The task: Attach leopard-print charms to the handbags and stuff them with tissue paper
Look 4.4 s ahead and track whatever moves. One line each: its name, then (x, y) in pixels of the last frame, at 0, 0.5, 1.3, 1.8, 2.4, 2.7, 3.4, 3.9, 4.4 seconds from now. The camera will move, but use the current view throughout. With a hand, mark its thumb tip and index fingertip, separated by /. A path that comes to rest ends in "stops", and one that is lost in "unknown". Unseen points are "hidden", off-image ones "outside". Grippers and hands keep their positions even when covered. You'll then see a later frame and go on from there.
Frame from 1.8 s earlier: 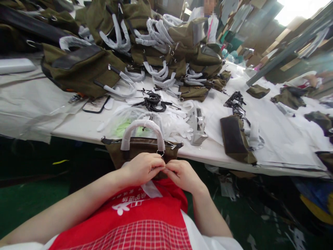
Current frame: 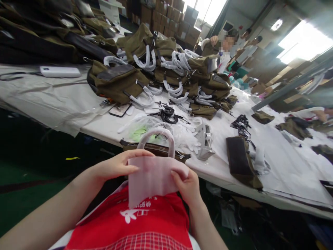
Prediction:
olive handbag with white-wrapped handles: (155, 154) (152, 165) (154, 160) stops
leopard-print charm with braided cord: (168, 170) (167, 171) (170, 169) (169, 168) (170, 166) (170, 169) (170, 169) (162, 175) (161, 176)
white tissue paper sheet: (153, 177) (132, 179) (138, 179) (161, 183) (164, 180) (164, 177) (169, 182) (164, 171) (165, 169)
left hand: (144, 168)/(153, 158) (142, 160)/(146, 163) (146, 170)/(156, 170) (167, 159)/(167, 164) (170, 158)/(170, 161) (173, 163)/(171, 162) (171, 163)/(171, 160) (170, 163)/(170, 160) (169, 152)/(167, 153)
right hand: (172, 173)/(170, 174) (170, 169)/(170, 166) (171, 166)/(172, 169) (170, 171)/(171, 172) (171, 179)/(171, 187) (163, 183)/(164, 192) (178, 168)/(178, 172) (169, 164)/(166, 168) (169, 181)/(172, 178)

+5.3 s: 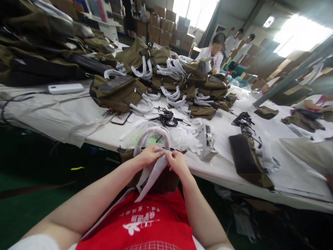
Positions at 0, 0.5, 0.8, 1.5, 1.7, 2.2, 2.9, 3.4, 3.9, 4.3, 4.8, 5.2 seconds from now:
olive handbag with white-wrapped handles: (153, 170) (155, 169) (160, 170) (158, 166) (157, 165) (158, 166) (157, 165) (155, 166) (155, 165) stops
white tissue paper sheet: (153, 174) (154, 182) (161, 187) (160, 181) (160, 180) (160, 184) (155, 181) (156, 183) (157, 182) (158, 183) (158, 182) (153, 180)
left hand: (167, 153)/(165, 155) (170, 164)/(173, 165) unknown
right hand: (166, 153)/(168, 161) (172, 164)/(173, 175) (181, 167)/(182, 177) (175, 158)/(174, 165) (175, 156)/(172, 164) (177, 156)/(176, 165) (210, 149)/(208, 150) (215, 147)/(213, 150) (214, 158)/(213, 162) (182, 162)/(181, 166) (172, 159)/(175, 167) (176, 163)/(174, 166)

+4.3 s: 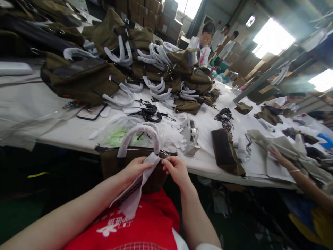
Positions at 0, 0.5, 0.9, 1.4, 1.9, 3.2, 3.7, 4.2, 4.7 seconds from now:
leopard-print charm with braided cord: (133, 189) (133, 189) (129, 193) (124, 198) hidden hidden hidden hidden hidden
white tissue paper sheet: (136, 186) (138, 185) (132, 183) (136, 188) (144, 164) (132, 177) (133, 178) (136, 176) (137, 178)
left hand: (157, 164)/(157, 164) (156, 164)/(155, 164) (153, 163)/(156, 167) (143, 181)/(144, 171) (134, 177)/(138, 162) unknown
right hand: (164, 161)/(163, 165) (154, 158)/(158, 166) (158, 162)/(156, 165) (148, 173)/(148, 176) (141, 164)/(142, 173) (143, 158)/(141, 166) (147, 163)/(146, 174) (199, 143)/(196, 145) (199, 152)/(197, 154)

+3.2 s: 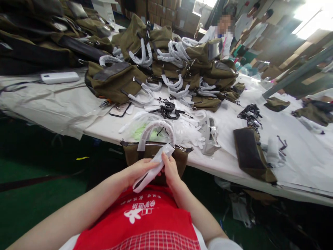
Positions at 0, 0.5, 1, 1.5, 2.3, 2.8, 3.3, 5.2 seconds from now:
white tissue paper sheet: (153, 169) (154, 169) (157, 168) (158, 170) (158, 169) (155, 169) (149, 164) hidden
right hand: (163, 152)/(160, 160) (167, 157)/(165, 167) (219, 142)/(215, 144) (219, 151)/(216, 153) (163, 163)/(167, 170) (162, 171)/(158, 169) (146, 171)/(146, 173) (217, 141)/(216, 144)

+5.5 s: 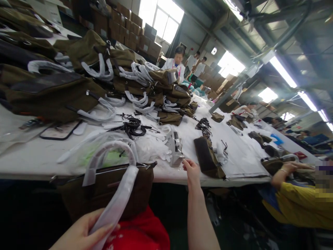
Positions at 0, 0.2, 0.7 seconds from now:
left hand: (115, 224)/(118, 218) (116, 221)/(119, 207) (116, 221)/(123, 200)
right hand: (183, 159)/(183, 162) (180, 165)/(181, 168) (115, 214)/(120, 221)

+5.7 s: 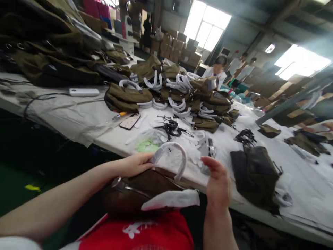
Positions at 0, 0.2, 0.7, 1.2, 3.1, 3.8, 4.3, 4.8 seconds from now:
olive handbag with white-wrapped handles: (146, 193) (149, 194) (160, 192) (163, 197) (151, 191) (155, 191) (158, 191) (158, 192)
small light-green tag: hidden hidden hidden hidden hidden (145, 143) (154, 168) (154, 159)
left hand: (157, 161)/(156, 160) (156, 168)/(155, 170) (154, 174)/(155, 174) (157, 177)/(158, 175) (156, 174)/(158, 172) unknown
right hand: (217, 170)/(201, 162) (168, 190)/(162, 195) (150, 195)/(147, 196) (144, 193)/(139, 199) (147, 142)/(146, 144) (149, 142)/(148, 144) (159, 168)/(156, 168) (160, 184)/(156, 183)

